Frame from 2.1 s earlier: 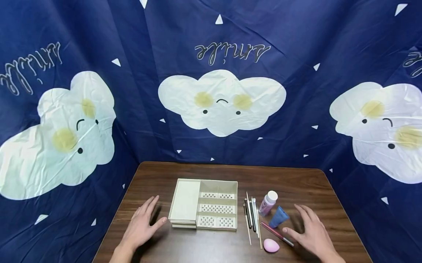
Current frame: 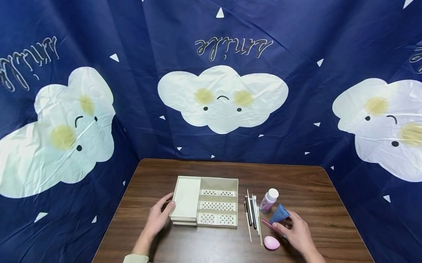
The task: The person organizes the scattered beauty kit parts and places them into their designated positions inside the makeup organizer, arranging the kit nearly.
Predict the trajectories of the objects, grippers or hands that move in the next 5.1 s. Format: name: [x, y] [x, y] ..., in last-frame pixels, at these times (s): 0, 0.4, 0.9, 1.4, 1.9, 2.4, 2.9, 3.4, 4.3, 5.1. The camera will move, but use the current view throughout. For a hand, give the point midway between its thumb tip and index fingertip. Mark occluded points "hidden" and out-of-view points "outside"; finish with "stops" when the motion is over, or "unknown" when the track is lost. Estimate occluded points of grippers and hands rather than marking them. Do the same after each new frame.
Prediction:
blue cosmetic tube: [279, 213] [279, 214] [279, 215] [279, 214] [281, 212] [281, 209] [277, 201] [269, 196] [255, 185] [243, 183]
right hand: [272, 219] [272, 219] [272, 219] [273, 219] [275, 217] [274, 215] [270, 207] [264, 201] [249, 189] [237, 187]

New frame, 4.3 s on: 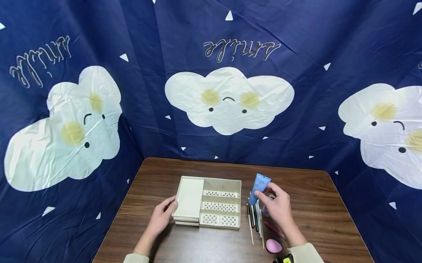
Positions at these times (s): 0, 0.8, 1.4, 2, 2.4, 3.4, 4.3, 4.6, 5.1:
blue cosmetic tube: [259, 187] [247, 184] [241, 181] [236, 180] [231, 182] [225, 187] [227, 188] [227, 188] [229, 185]
right hand: [253, 191] [241, 188] [237, 185] [231, 183] [226, 184] [222, 187] [225, 187] [225, 187] [228, 184]

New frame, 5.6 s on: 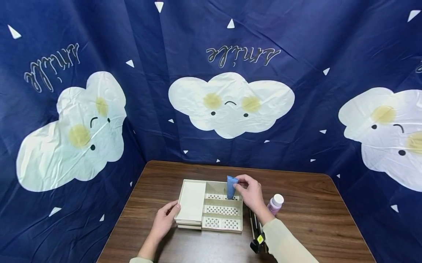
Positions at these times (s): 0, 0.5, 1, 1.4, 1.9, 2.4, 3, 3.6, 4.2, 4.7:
blue cosmetic tube: [231, 186] [229, 181] [223, 182] [221, 185] [219, 187] stops
right hand: [229, 183] [226, 178] [221, 179] [219, 182] [216, 184] [214, 188] [214, 188] [214, 187] [219, 186] [222, 190]

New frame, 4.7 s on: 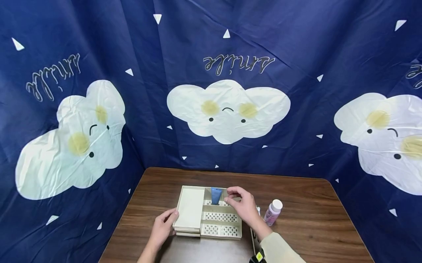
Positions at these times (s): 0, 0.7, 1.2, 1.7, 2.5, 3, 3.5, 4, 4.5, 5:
right hand: [220, 196] [228, 205] [234, 210] [241, 216] [255, 222] [265, 226] [269, 223] [271, 218] [269, 214] [269, 213]

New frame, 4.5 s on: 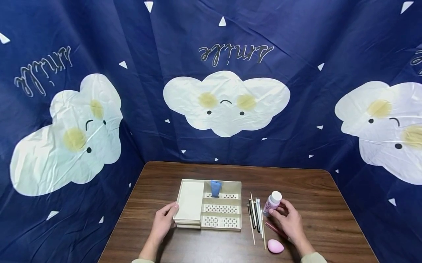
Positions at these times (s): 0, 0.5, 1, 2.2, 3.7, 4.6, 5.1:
pink bottle with white cap: [272, 202] [272, 202] [272, 202] [267, 195] [248, 184] [236, 183] [233, 184]
right hand: [268, 206] [268, 205] [267, 205] [263, 197] [244, 186] [232, 185] [229, 186]

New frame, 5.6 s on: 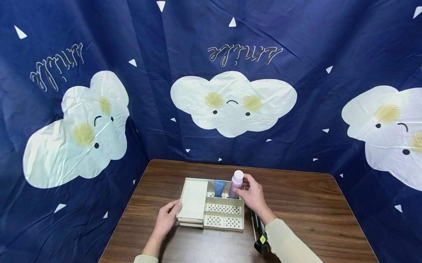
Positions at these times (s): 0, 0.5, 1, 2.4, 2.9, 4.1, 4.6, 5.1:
right hand: [231, 185] [228, 189] [227, 189] [232, 186] [234, 186] [252, 197] [260, 206] [266, 215]

